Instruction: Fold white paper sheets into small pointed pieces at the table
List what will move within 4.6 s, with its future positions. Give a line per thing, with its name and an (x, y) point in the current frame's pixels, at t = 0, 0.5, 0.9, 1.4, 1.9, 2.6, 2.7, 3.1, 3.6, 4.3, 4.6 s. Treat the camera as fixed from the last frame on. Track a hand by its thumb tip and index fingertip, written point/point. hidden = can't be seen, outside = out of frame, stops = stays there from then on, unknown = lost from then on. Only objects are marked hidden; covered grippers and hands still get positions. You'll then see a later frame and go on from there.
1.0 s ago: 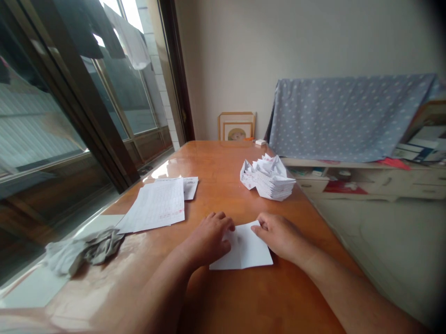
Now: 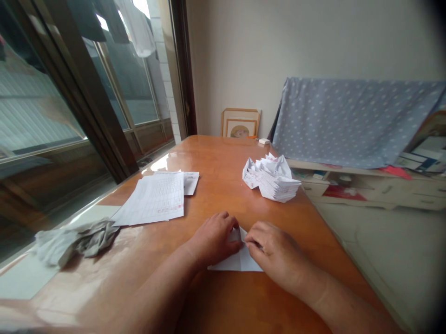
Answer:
right hand: (251, 242)/(248, 249) (249, 247)/(251, 256) (249, 248)/(251, 258) (254, 254)/(249, 263) (256, 256)/(249, 264) (260, 261)/(247, 264) (262, 262)/(252, 267) (261, 246)/(249, 248) (258, 248)/(244, 243) (253, 244)/(242, 239) (251, 243)/(240, 236)

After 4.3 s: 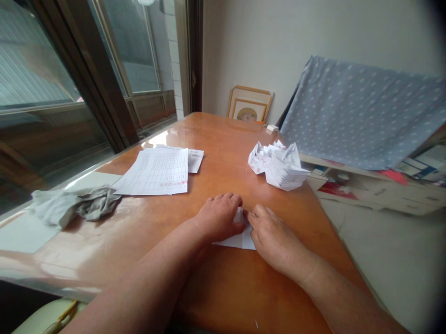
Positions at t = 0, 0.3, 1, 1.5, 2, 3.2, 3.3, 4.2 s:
right hand: (255, 225)/(244, 220) (253, 224)/(242, 217) (255, 223)/(245, 223) (254, 220)/(249, 224) (258, 222)/(253, 226) (279, 243)/(269, 244) (280, 244)/(269, 244) (274, 241)/(263, 237)

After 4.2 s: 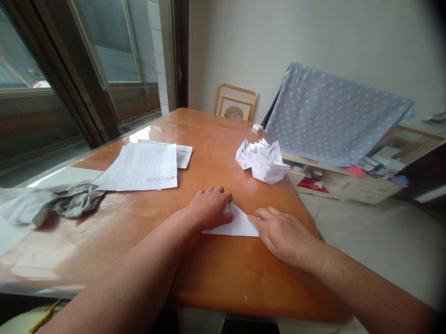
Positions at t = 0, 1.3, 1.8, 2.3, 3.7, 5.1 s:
folded white paper sheet: (235, 224) (234, 221) (227, 218) (224, 219) (233, 221) (234, 222)
left hand: (231, 216)/(230, 204) (228, 214)/(233, 196) (216, 193)/(212, 189) (215, 199)/(220, 193) (221, 230)/(234, 214) (225, 232)/(235, 217)
right hand: (259, 227)/(250, 225) (250, 213)/(244, 216) (238, 215)/(231, 210) (234, 218)/(228, 216) (242, 217)/(235, 215) (242, 216)/(233, 215)

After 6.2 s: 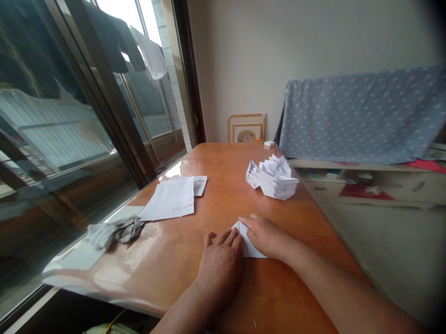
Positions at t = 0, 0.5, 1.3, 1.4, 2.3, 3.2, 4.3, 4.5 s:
left hand: (238, 252)/(245, 242) (238, 252)/(246, 243) (232, 253)/(239, 231) (232, 250)/(239, 233) (235, 237)/(243, 232) (230, 238)/(241, 230) (219, 241)/(227, 241) (214, 243)/(226, 243)
right hand: (250, 229)/(238, 220) (246, 230)/(236, 222) (250, 247)/(245, 245) (249, 248)/(249, 251) (250, 236)/(246, 237) (249, 229)/(239, 226) stops

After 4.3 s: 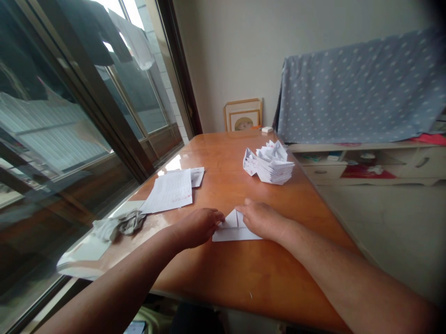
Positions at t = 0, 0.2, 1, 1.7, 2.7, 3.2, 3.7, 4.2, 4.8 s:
left hand: (216, 227)/(225, 227) (212, 229)/(223, 228) (208, 237)/(211, 243) (225, 220)/(231, 222) (229, 222)/(236, 214) (229, 222)/(238, 216) (229, 220)/(240, 215) (231, 221)/(240, 218) (231, 224)/(237, 207)
right hand: (247, 216)/(238, 214) (247, 216)/(238, 214) (246, 216)/(238, 216) (245, 216)/(238, 216) (249, 221)/(246, 225) (246, 220)/(243, 220) (260, 228)/(269, 236) (256, 221)/(260, 224) (250, 223)/(249, 218)

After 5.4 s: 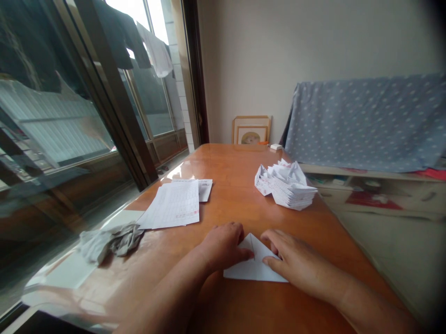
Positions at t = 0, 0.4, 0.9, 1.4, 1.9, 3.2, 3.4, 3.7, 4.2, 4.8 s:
folded white paper sheet: (254, 263) (255, 262) (255, 258) (257, 254) (259, 255) (259, 255) (257, 253) stops
left hand: (250, 256)/(241, 244) (250, 249)/(245, 239) (246, 241)/(257, 241) (245, 246)/(264, 249) (251, 257)/(264, 250) (254, 267)/(262, 253) (251, 267)/(260, 254) (241, 256)/(245, 256) (238, 245)/(240, 245) (241, 242)/(247, 244)
right hand: (269, 259)/(267, 252) (268, 259)/(267, 252) (270, 262)/(259, 257) (291, 272)/(271, 254) (290, 268)/(279, 258) (273, 274)/(264, 256) (272, 265)/(266, 262) (269, 254)/(269, 261) (269, 249)/(273, 251) (269, 249)/(273, 250)

